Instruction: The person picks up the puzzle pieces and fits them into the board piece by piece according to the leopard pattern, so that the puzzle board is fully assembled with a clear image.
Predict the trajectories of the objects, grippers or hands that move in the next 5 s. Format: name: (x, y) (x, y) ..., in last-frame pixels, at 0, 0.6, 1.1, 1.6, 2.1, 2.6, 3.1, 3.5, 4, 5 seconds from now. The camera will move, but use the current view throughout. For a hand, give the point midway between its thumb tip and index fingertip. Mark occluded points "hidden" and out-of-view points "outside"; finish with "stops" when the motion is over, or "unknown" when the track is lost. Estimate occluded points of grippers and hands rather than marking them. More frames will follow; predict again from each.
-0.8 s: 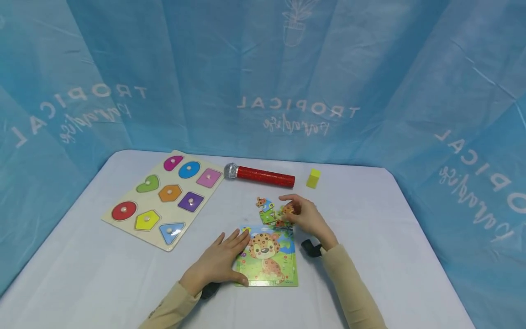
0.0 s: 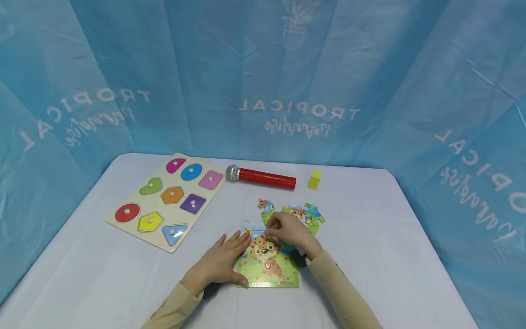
sun and leopard ear corner puzzle piece: (266, 206) (266, 205) (268, 218) (252, 235) stops
green grass corner puzzle piece: (266, 218) (266, 218) (266, 218) (266, 218) (266, 218) (266, 218) (266, 218) (266, 218) (270, 216) (254, 262)
right hand: (260, 229) (261, 204) (261, 212) (242, 229) (251, 237) (251, 242) (256, 245) (256, 245) (260, 216) (249, 250)

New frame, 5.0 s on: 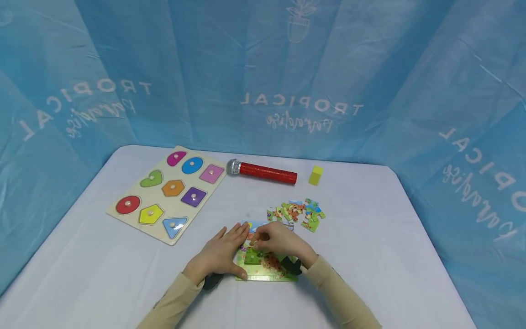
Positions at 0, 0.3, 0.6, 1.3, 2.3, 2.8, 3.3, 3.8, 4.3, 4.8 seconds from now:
flower and leopard cheek puzzle piece: (276, 216) (276, 216) (276, 216) (278, 215) (252, 243) (250, 246) (254, 246) (250, 249) stops
leopard body puzzle piece: (294, 211) (294, 211) (294, 211) (294, 211) (294, 211) (294, 211) (294, 211) (294, 211) (299, 213) (295, 228)
right hand: (249, 243) (243, 254) (241, 254) (272, 210) (249, 240) (250, 243) (252, 241) (279, 210) (293, 212) (289, 221)

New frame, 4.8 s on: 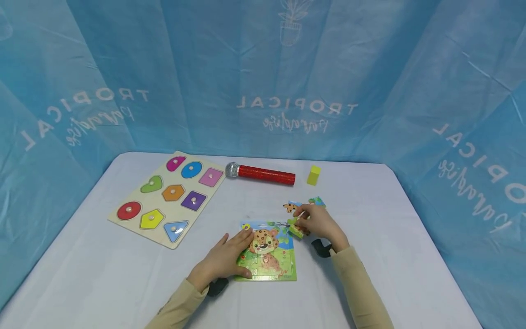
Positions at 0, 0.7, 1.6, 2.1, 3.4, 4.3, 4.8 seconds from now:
leopard body puzzle piece: (295, 228) (264, 265) stops
leopard forehead and sky puzzle piece: (292, 207) (292, 207) (293, 207) (293, 204) (266, 233) stops
sky and leaves corner puzzle piece: (316, 202) (316, 202) (316, 202) (316, 202) (316, 202) (323, 199) (301, 218)
right hand: (289, 221) (256, 261) (287, 207) (288, 205) (264, 229) (317, 198) (296, 211)

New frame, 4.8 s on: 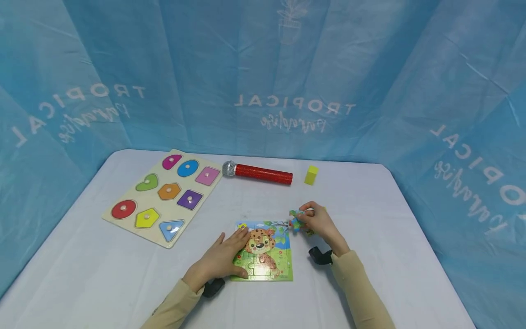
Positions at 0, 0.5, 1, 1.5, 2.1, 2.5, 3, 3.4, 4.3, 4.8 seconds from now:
sky and leaves corner puzzle piece: (298, 218) (280, 231) stops
blue and green edge puzzle piece: (321, 213) (321, 213) (321, 213) (323, 215) (301, 227) (280, 248) stops
right hand: (293, 211) (275, 227) (288, 214) (313, 214) (303, 223) (279, 239) (275, 241) (274, 243) (304, 223) (304, 222)

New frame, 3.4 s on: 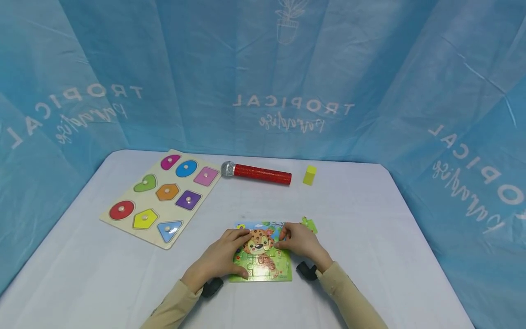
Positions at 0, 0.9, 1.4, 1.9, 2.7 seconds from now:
grass and leopard tail corner puzzle piece: (310, 224) (308, 225) (308, 226) (283, 255) (279, 266)
right hand: (273, 243) (302, 224) (303, 222) (277, 246) (268, 257)

